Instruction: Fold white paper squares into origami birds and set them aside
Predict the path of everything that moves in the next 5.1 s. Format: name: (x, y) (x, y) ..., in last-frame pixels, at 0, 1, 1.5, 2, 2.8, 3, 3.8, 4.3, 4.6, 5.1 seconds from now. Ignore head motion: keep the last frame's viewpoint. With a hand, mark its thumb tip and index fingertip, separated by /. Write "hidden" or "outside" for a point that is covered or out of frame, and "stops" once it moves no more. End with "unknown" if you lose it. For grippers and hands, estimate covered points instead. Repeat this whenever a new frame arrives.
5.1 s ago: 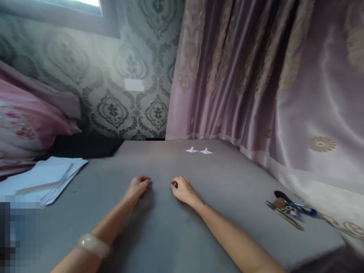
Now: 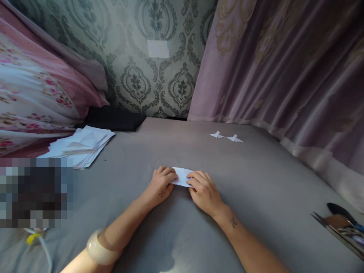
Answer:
white paper square: (181, 177) (182, 176) (183, 175) (183, 177) (188, 171) (180, 169) (186, 177) stops
left hand: (172, 183)/(180, 179) (173, 177)/(169, 182) (177, 185)/(184, 184) (168, 188)/(172, 192) (182, 175)/(183, 175) (181, 170)/(183, 174) (178, 182)/(183, 183) (181, 175)/(181, 180) stops
right hand: (192, 184)/(186, 187) (193, 177)/(196, 185) (193, 184)/(184, 181) (198, 193)/(189, 186) (197, 174)/(194, 166) (196, 170)/(197, 164) (194, 184)/(187, 182) (192, 175)/(193, 182) stops

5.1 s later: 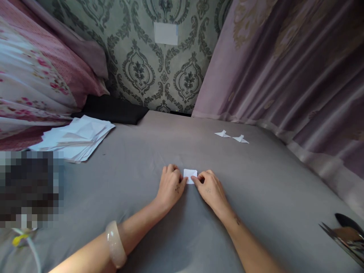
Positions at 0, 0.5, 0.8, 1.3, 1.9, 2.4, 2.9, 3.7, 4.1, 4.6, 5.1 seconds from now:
white paper square: (191, 177) (190, 175) (190, 176) (190, 176) (192, 176) (192, 168) (199, 178) (198, 179) (188, 172) (188, 172) (188, 168)
left hand: (185, 177)/(183, 180) (187, 188)/(189, 180) (189, 189)/(189, 177) (188, 187)/(187, 173) (185, 180)/(185, 175) (181, 178)/(188, 176) (190, 184)/(193, 180) (201, 185)/(198, 174) (186, 169)/(182, 164) (183, 183)/(187, 165) (176, 180)/(188, 178)
right hand: (194, 177)/(197, 183) (195, 180)/(189, 176) (197, 182)/(188, 174) (197, 183)/(188, 172) (199, 182)/(198, 172) (200, 179)/(200, 176) (205, 172)/(200, 175) (196, 178)/(196, 172) (200, 174)/(202, 169) (201, 186)/(194, 174) (200, 185)/(194, 177)

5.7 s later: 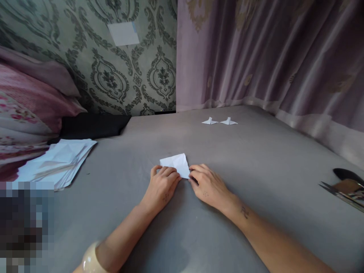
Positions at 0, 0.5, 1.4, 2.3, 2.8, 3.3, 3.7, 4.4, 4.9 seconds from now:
white paper square: (176, 165) (176, 164) (176, 164) (176, 165) (176, 165) (188, 163) stops
left hand: (179, 177)/(180, 179) (178, 173)/(178, 176) (178, 172)/(178, 173) (173, 170)/(174, 161) (170, 171)/(174, 164) (171, 175)/(176, 169) (172, 183)/(177, 182) (179, 179)/(178, 182) (178, 178)/(177, 182)
right hand: (191, 178)/(189, 181) (189, 176)/(189, 180) (197, 179)/(184, 176) (191, 184)/(178, 184) (187, 179)/(182, 176) (192, 175)/(186, 177) (191, 176)/(186, 179) (188, 173)/(188, 174) (186, 171)/(188, 173)

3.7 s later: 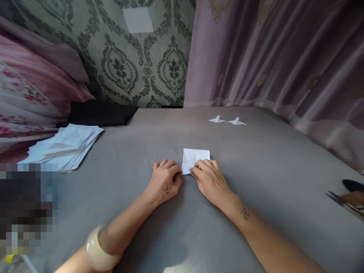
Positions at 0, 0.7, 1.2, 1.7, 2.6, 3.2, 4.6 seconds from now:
left hand: (177, 177)/(182, 176) (183, 174)/(182, 176) (183, 172)/(181, 176) (175, 173)/(179, 174) (181, 179)/(185, 178) (175, 171)/(182, 172) (181, 179)/(194, 172)
right hand: (196, 172)/(191, 174) (193, 169)/(193, 170) (191, 166)/(193, 168) (190, 167)/(192, 169) (190, 167)/(192, 168) (191, 167)/(192, 169) (203, 173)/(193, 168)

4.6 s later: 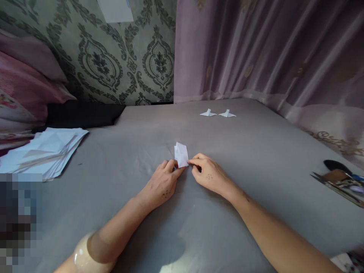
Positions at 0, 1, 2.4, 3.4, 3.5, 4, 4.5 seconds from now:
white paper square: (181, 155) (180, 156) (181, 157) (171, 160) (171, 160) (170, 160) (170, 157)
left hand: (174, 175)/(187, 167) (162, 167)/(170, 171) (165, 169)/(177, 167) (175, 169)/(178, 168) (175, 169)/(178, 169) (176, 169)/(178, 171) (177, 165)/(177, 168)
right hand: (196, 166)/(186, 163) (192, 172)/(178, 170) (187, 169)/(187, 160) (191, 157)/(185, 148) (195, 159)/(190, 153) (188, 171)/(186, 173) (187, 167)/(188, 171)

